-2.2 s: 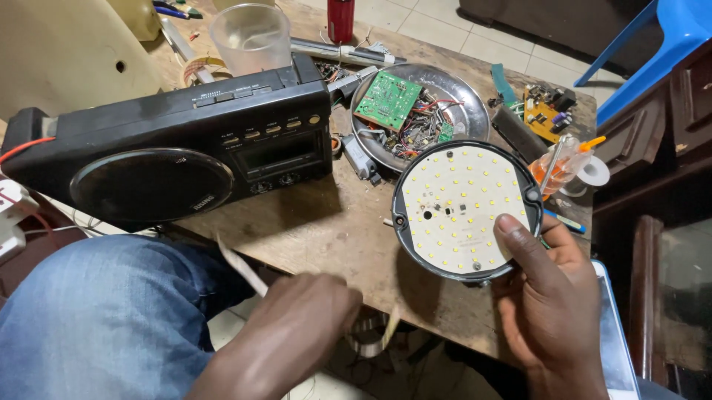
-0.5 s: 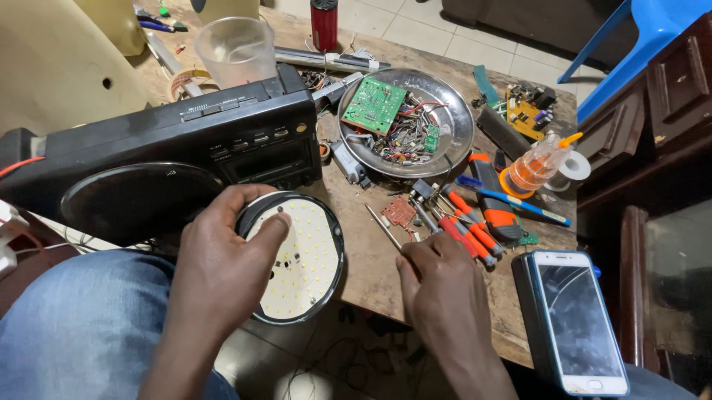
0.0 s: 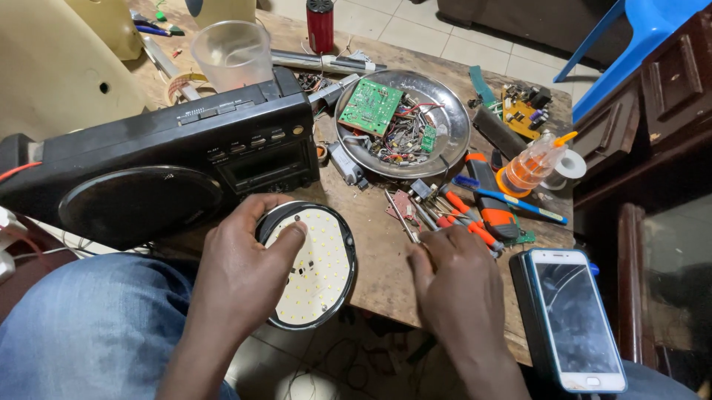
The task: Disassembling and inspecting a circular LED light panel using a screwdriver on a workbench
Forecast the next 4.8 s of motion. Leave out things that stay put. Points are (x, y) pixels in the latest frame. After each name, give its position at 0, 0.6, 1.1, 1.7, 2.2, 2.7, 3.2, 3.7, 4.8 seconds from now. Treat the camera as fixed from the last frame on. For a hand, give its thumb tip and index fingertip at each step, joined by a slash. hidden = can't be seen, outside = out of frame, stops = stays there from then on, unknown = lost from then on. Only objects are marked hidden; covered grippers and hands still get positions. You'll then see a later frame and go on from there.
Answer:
round LED light panel: (304, 266) (308, 260) (310, 259) (308, 259) (312, 254) (320, 251) (321, 253) (327, 248) (310, 223)
yellow-handled screwdriver: (416, 241) (417, 246) (417, 246) (417, 246) (424, 238) (409, 255) (415, 254) (427, 253) (401, 267)
left hand: (293, 229)/(297, 210) (298, 225)/(301, 205) (300, 224)/(300, 203) (300, 226)/(304, 205) (309, 223)/(305, 197) (303, 219)/(310, 185) (298, 216)/(315, 187) (340, 242)/(328, 181) (314, 236)/(325, 182)
right hand: (413, 248)/(422, 238) (448, 261)/(454, 243) (460, 247)/(460, 234) (419, 268)/(425, 245) (432, 247)/(422, 232) (426, 263)/(410, 246) (424, 258)/(412, 246) (434, 256)/(424, 240) (395, 277)/(389, 257)

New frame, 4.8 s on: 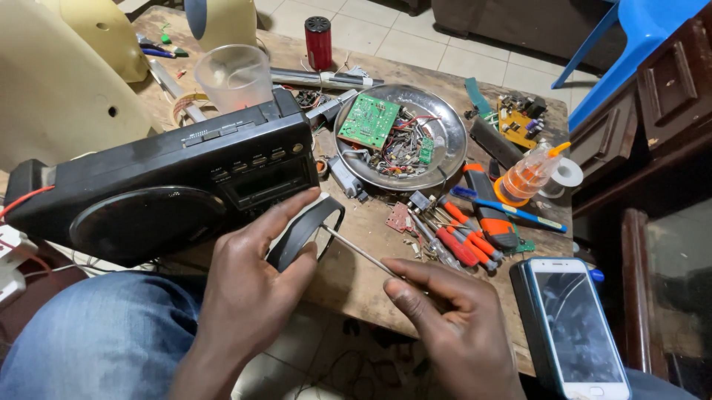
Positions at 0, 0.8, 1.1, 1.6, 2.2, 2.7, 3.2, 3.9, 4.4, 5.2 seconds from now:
round LED light panel: (305, 236) (303, 232) (304, 234) (329, 251) (369, 290) (353, 263) (376, 222) (359, 215) (377, 221) (357, 243)
yellow-handled screwdriver: (395, 277) (371, 267) (371, 269) (446, 253) (464, 248) (458, 251) (473, 266) (481, 262) (495, 254) (477, 258)
left hand: (309, 247)/(319, 195) (308, 247)/(322, 196) (306, 248)/(321, 195) (301, 221)/(299, 181) (334, 235)/(336, 223) (313, 226)/(318, 211) (313, 214)/(334, 219) (337, 256)/(335, 208) (356, 267)/(349, 210) (318, 220)/(327, 209)
right hand: (389, 286)/(383, 267) (386, 296)/(365, 266) (380, 292)/(364, 265) (422, 253)/(426, 271) (424, 258)/(451, 262) (418, 259)/(443, 266) (405, 273)/(457, 291) (422, 255)/(462, 289) (442, 247)/(481, 270) (423, 262)/(461, 282)

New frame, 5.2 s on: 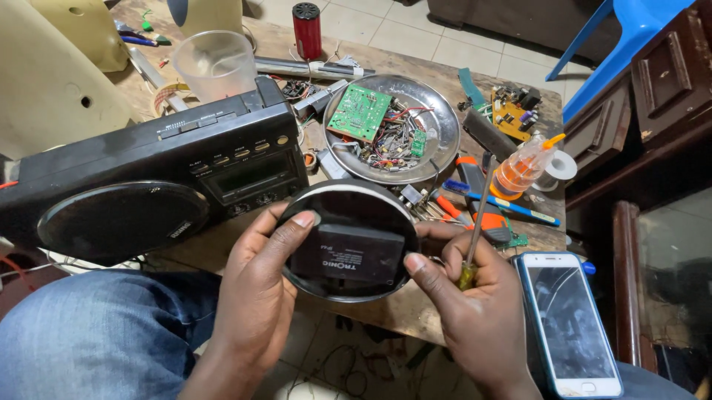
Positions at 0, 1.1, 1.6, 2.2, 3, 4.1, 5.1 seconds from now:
round LED light panel: (347, 241) (343, 246) (344, 239) (343, 245) (362, 222) (362, 227) (360, 239)
yellow-handled screwdriver: (471, 257) (457, 266) (444, 286) (440, 290) (472, 276) (489, 253) (469, 258)
left hand: (305, 218)/(316, 207) (299, 218)/(273, 197) (297, 216)/(298, 210) (289, 215)/(292, 216) (283, 204)/(306, 210) (306, 243)/(309, 214) (332, 241)/(325, 210)
right hand: (416, 261)/(455, 281) (402, 270)/(439, 294) (390, 277)/(426, 309) (388, 282)/(423, 314) (414, 267)/(454, 300) (436, 246)/(465, 278) (418, 255)/(449, 282)

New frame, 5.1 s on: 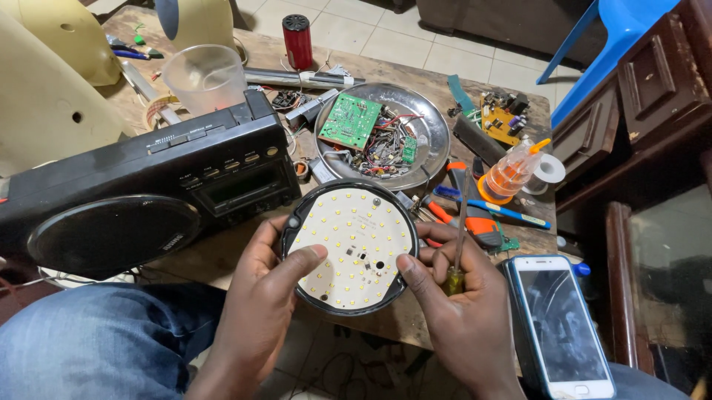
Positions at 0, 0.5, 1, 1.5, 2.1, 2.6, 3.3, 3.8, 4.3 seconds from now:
round LED light panel: (349, 247) (351, 248) (350, 247) (345, 261) (338, 311) (278, 256) (277, 274) stops
yellow-handled screwdriver: (457, 263) (457, 264) (455, 264) (460, 261) (447, 270) (430, 260) (428, 255) (402, 263) (378, 227)
left hand: (321, 249)/(314, 218) (327, 248)/(320, 218) (301, 233)/(312, 222) (286, 224)/(298, 221) (330, 257)/(335, 251) (248, 228)/(247, 228) (253, 239)/(253, 214) (254, 239)/(252, 216) (259, 243)/(255, 220)
right hand: (407, 261)/(438, 288) (407, 261)/(438, 290) (404, 262)/(435, 289) (409, 267)/(445, 286) (400, 275)/(437, 296) (413, 267)/(420, 256) (412, 257)/(416, 243) (392, 273)/(396, 247) (373, 238)/(383, 243)

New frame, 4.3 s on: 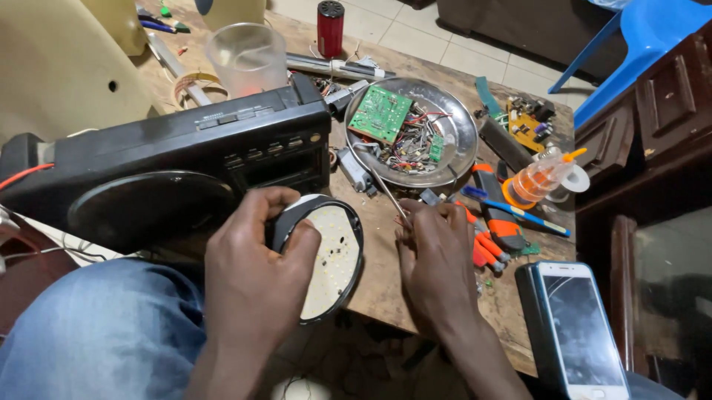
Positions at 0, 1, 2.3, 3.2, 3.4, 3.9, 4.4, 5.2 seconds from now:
round LED light panel: (316, 258) (315, 257) (320, 260) (321, 260) (323, 259) (329, 258) (365, 272) (371, 285)
yellow-handled screwdriver: (408, 222) (402, 226) (417, 245) (415, 252) (414, 251) (432, 249) (461, 247) (465, 247)
left hand: (301, 228)/(297, 205) (302, 228)/(300, 207) (303, 229)/(301, 204) (305, 229)/(302, 203) (306, 226)/(304, 201) (308, 226)/(306, 200) (329, 237)/(332, 213) (350, 234)/(355, 225)
right hand: (402, 233)/(412, 238) (410, 246)/(409, 242) (416, 264)/(414, 266) (394, 260)/(415, 268) (394, 261)/(414, 267) (404, 252)/(425, 266) (417, 253)/(449, 265) (425, 250)/(453, 267)

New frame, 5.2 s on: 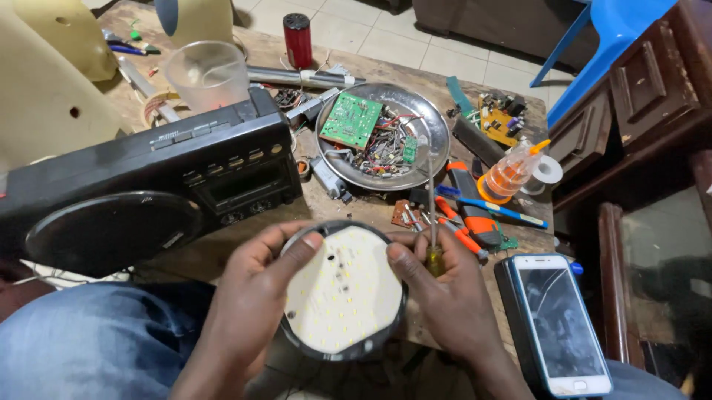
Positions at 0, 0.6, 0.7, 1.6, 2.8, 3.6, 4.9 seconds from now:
round LED light panel: (342, 290) (344, 312) (342, 323) (297, 256) (336, 243) (334, 280) (335, 261)
yellow-handled screwdriver: (434, 244) (431, 248) (423, 253) (417, 248) (434, 251) (434, 254) (428, 257)
left hand: (317, 240)/(324, 231) (342, 265)/(340, 259) (349, 276)/(354, 269) (289, 232)/(284, 215) (297, 248)/(291, 222) (322, 247)/(322, 232) (296, 261)/(310, 214)
right hand: (395, 251)/(424, 265) (390, 262)/(422, 269) (383, 269)/(414, 275) (403, 256)/(405, 237) (392, 256)/(418, 267) (390, 272)/(425, 276) (406, 251)/(409, 268)

